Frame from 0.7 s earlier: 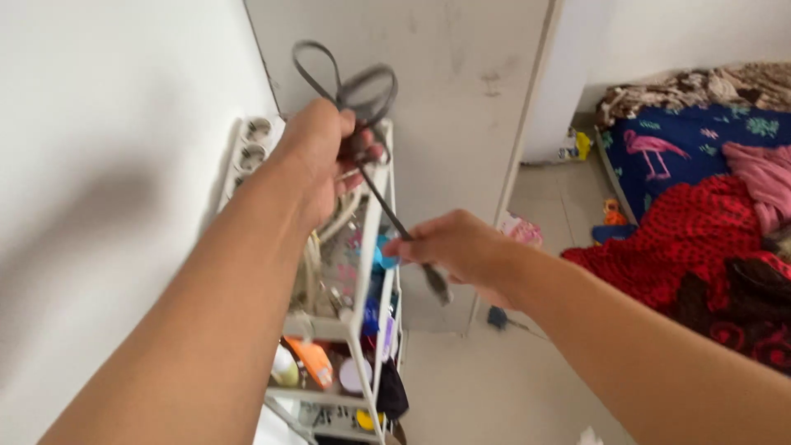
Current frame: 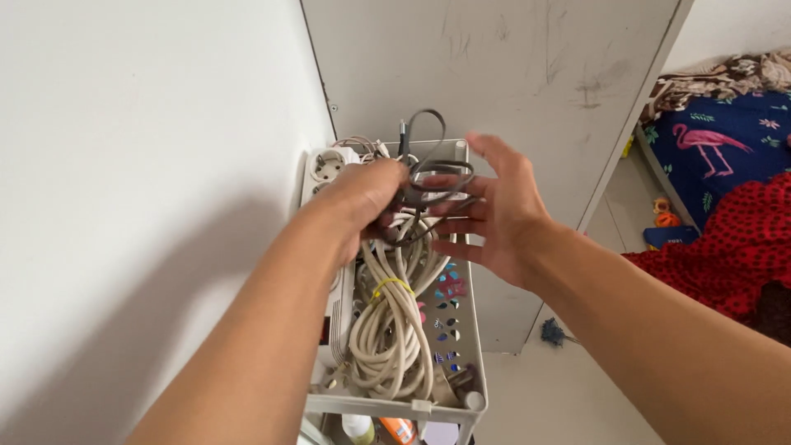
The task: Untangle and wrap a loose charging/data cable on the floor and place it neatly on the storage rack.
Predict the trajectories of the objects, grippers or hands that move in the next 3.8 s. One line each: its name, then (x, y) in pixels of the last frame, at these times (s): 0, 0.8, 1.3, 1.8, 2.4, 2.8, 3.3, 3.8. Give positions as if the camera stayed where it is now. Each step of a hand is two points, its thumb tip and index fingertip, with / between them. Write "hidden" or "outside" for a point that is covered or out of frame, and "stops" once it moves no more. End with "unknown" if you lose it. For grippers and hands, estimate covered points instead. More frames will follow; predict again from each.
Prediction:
dark grey charging cable: (429, 177) (432, 231) (437, 266) (420, 300) (430, 312) (446, 297) (445, 310) (439, 309)
left hand: (402, 178)/(409, 199) (435, 214)/(418, 244) (413, 279)/(412, 263) (385, 273)/(375, 258) (417, 289)/(416, 242) (444, 301)/(451, 269) (444, 310)/(439, 260) (436, 304)/(440, 254)
right hand: (474, 145)/(428, 188) (442, 206)/(432, 214) (450, 244)/(450, 247) (443, 271)/(458, 263) (446, 292)/(455, 287) (452, 268)/(446, 257) (454, 286)/(454, 263) (453, 319)/(451, 260)

